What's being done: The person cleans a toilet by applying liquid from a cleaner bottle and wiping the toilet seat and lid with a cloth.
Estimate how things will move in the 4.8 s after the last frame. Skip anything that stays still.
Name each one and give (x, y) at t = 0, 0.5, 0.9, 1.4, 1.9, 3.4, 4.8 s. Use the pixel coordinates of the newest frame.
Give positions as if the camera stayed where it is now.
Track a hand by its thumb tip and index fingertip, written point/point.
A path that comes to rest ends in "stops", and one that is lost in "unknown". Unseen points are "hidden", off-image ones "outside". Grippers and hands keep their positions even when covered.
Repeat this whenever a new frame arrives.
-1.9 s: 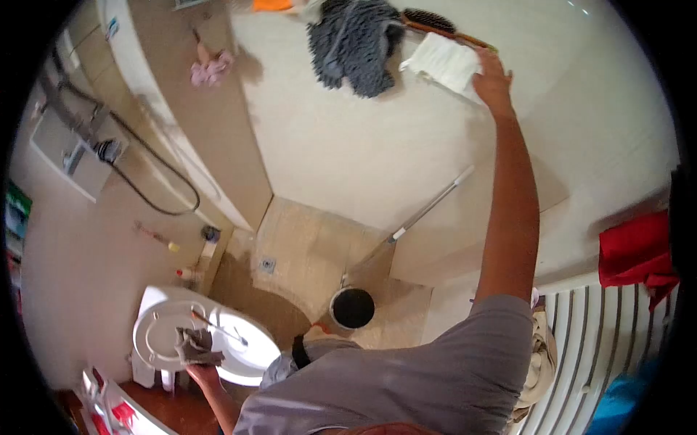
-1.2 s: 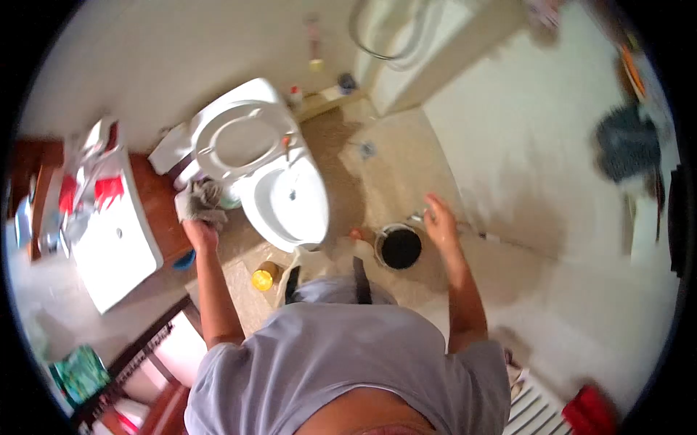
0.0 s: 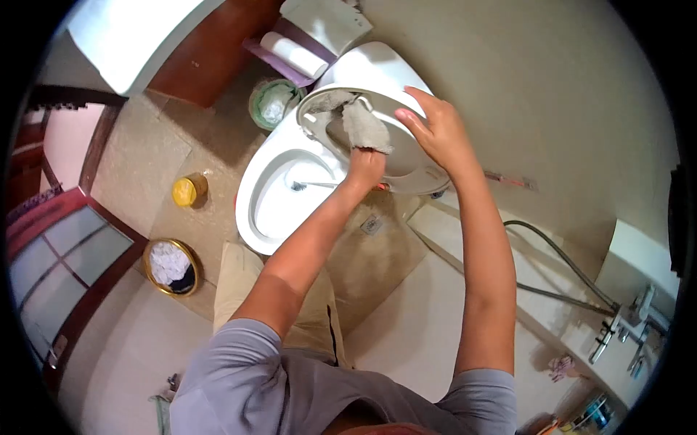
gray cleaning cloth: (364, 126) (372, 128) (319, 128) (298, 133) (336, 144) (347, 159) (246, 186)
white toilet lid and seat: (381, 141) (377, 138) (379, 136) (381, 134) (377, 138) (378, 141) (368, 137)
left hand: (380, 147)/(379, 126) (385, 142)/(370, 119) (340, 139)/(336, 128) (288, 140)/(285, 134) (342, 152)/(341, 145) (354, 156)/(350, 154) (249, 200)/(240, 188)

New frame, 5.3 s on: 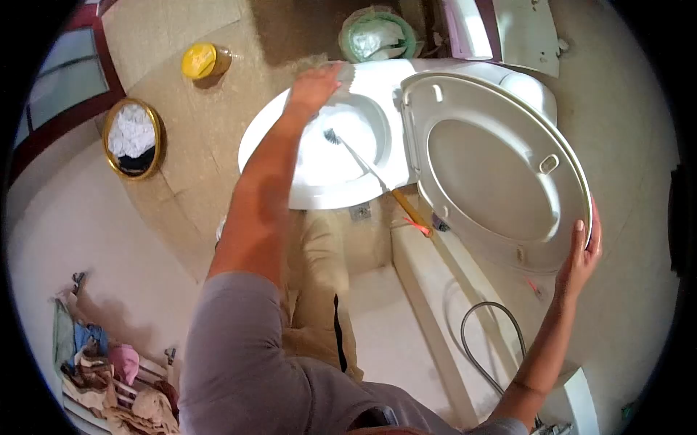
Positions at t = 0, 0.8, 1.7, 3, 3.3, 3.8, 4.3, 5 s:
gray cleaning cloth: (335, 72) (241, 140) (334, 238) (377, 383) (389, 404) (385, 397) (386, 402) (373, 384)
white toilet lid and seat: (493, 174) (455, 224) (570, 323) outside stops
left hand: (338, 84)/(335, 61) (254, 146)/(243, 127) (315, 230)/(331, 225) (342, 407)/(393, 386) (362, 430)/(407, 412) (355, 420)/(405, 404) (358, 427)/(407, 406) (350, 408)/(404, 373)
right hand: (579, 220)/(587, 198) (581, 219)/(586, 196) (579, 234)/(602, 214) unknown

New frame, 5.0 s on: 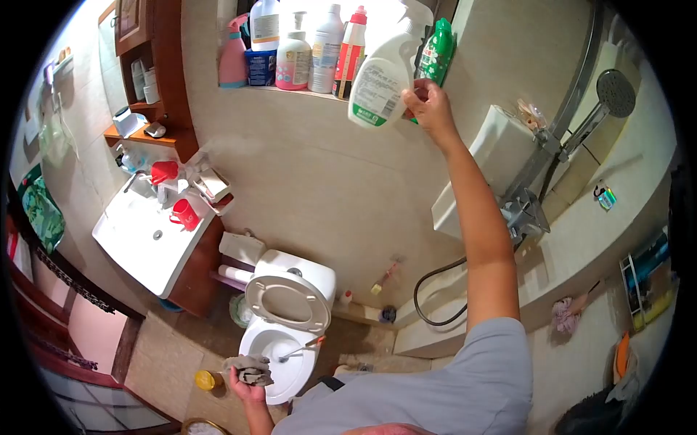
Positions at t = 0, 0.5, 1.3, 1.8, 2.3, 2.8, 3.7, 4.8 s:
gray cleaning cloth: (251, 370) (286, 327) (314, 344) (316, 346) (319, 350) (296, 381) (271, 412) (267, 410)
white spray bottle with green label: (383, 78) (331, 274) (299, 283) (299, 284) (294, 296) (297, 324) (283, 340) (305, 327)
left hand: (229, 366)/(237, 355) (245, 312)/(271, 296) (297, 327)/(279, 314) (297, 329)/(284, 318) (301, 338)/(279, 330) (310, 365)/(281, 353) (268, 409)/(257, 405) (264, 406)/(258, 402)
right hand: (402, 93)/(406, 90) (336, 273)/(316, 257) (331, 261)/(321, 250) (334, 253)/(339, 223) (304, 266)/(317, 228) (284, 285)/(286, 281) (259, 326)/(267, 320) (296, 306)/(303, 306)

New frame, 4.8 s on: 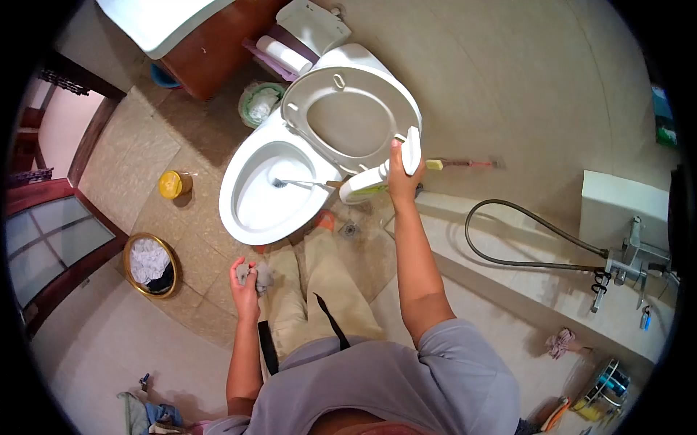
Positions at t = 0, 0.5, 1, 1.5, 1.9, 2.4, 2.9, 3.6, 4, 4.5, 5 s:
gray cleaning cloth: (255, 276) (256, 264) (255, 276) (249, 277) (251, 274) (257, 273) (256, 276) (245, 283) (238, 274) (254, 246) (267, 112)
white spray bottle with green label: (377, 177) (351, 174) (314, 175) (325, 214) (342, 225) (341, 230) (315, 211) (280, 204) (277, 212) (316, 188) (410, 201)
left hand: (253, 270)/(245, 259) (253, 258)/(246, 247) (250, 271)/(244, 261) (235, 272)/(235, 262) (239, 270)/(240, 260) (244, 268)/(244, 259) (243, 273)/(243, 264) (231, 281)/(232, 272) (222, 269)/(218, 261) (239, 236)/(235, 225) (263, 90)/(266, 94)
right hand: (392, 144)/(397, 149) (347, 136)/(359, 143) (301, 125)/(314, 130) (312, 172)/(322, 174) (346, 185)/(352, 190) (337, 192)/(345, 197) (314, 168)/(319, 169) (254, 170)/(259, 170) (258, 177)/(268, 173) (296, 147)/(308, 143) (415, 183)/(420, 178)

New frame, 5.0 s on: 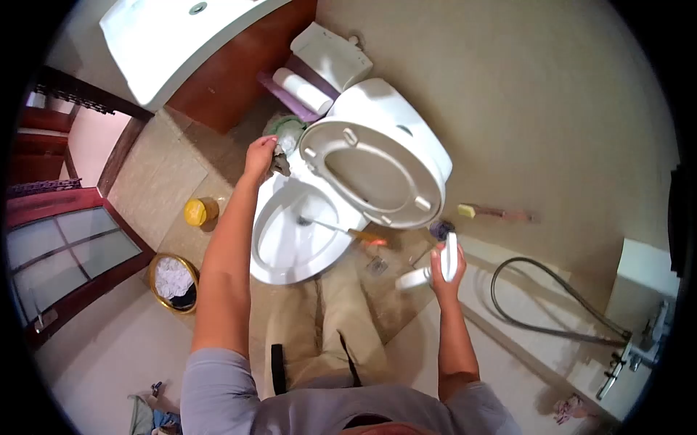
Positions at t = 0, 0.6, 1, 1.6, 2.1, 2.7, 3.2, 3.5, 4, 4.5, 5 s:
gray cleaning cloth: (280, 161) (313, 112) (327, 100) (337, 186) (284, 259) (251, 305) (254, 306) (255, 307) (257, 307) (250, 310) (263, 308)
white spray bottle with green label: (427, 273) (452, 211) (451, 207) (449, 219) (413, 250) (380, 278) (333, 294) (371, 284) (396, 228) (412, 228) (387, 268)
white toilet lid and seat: (371, 173) (371, 173) (371, 173) (360, 203) (311, 236) (304, 235) (301, 233) (304, 226) stops
toilet paper holder with purple cover: (300, 90) (306, 73) (333, 53) (333, 68) stops
left hand: (274, 137)/(279, 139) (310, 108)/(307, 79) (329, 86)/(337, 67) (318, 169)/(348, 141) (255, 269)/(252, 242) (253, 298)/(235, 270) (253, 291)/(244, 277) (250, 296)/(246, 284) (242, 304)/(236, 293) (238, 306)/(232, 294) (251, 304)/(248, 293)
right hand: (434, 253)/(441, 247) (453, 194)/(457, 189) (449, 188)/(454, 185) (439, 189)/(443, 186) (387, 213)/(390, 211) (355, 237)/(361, 231) (298, 264)/(312, 252) (342, 253)/(351, 247) (376, 178)/(391, 179) (412, 173)/(415, 170) (369, 227)/(375, 222)

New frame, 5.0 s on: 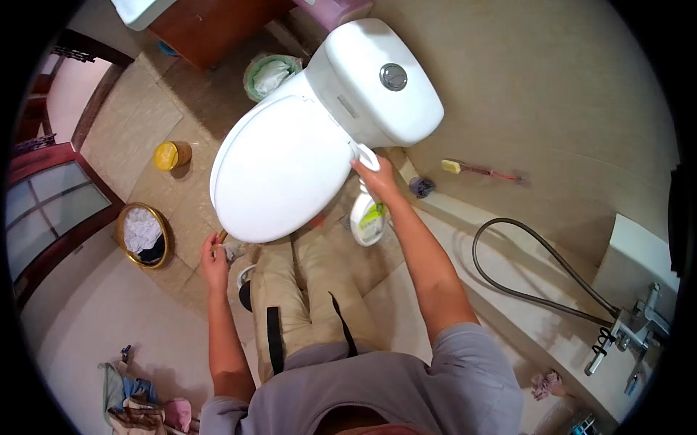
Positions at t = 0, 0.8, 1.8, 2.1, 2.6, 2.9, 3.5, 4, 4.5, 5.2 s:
gray cleaning cloth: (231, 251) (223, 272) (224, 253) (239, 251) (226, 248) (238, 237) (235, 233) (239, 217) (171, 208) (244, 224)
white spray bottle with green label: (368, 209) (283, 172) hidden (548, 221) (381, 218) (356, 211) (344, 212) (344, 217) (326, 226) (285, 248)
left hand: (218, 246)/(215, 235) (211, 269)/(206, 256) (208, 247)/(204, 234) (220, 243)/(213, 229) (213, 258)/(202, 241) (218, 242)/(212, 230) (215, 235)/(214, 220) (217, 217)/(221, 201) (154, 218)/(161, 202) (239, 229)/(245, 211)
right hand: (353, 163)/(359, 160) (238, 133)/(252, 129) unknown

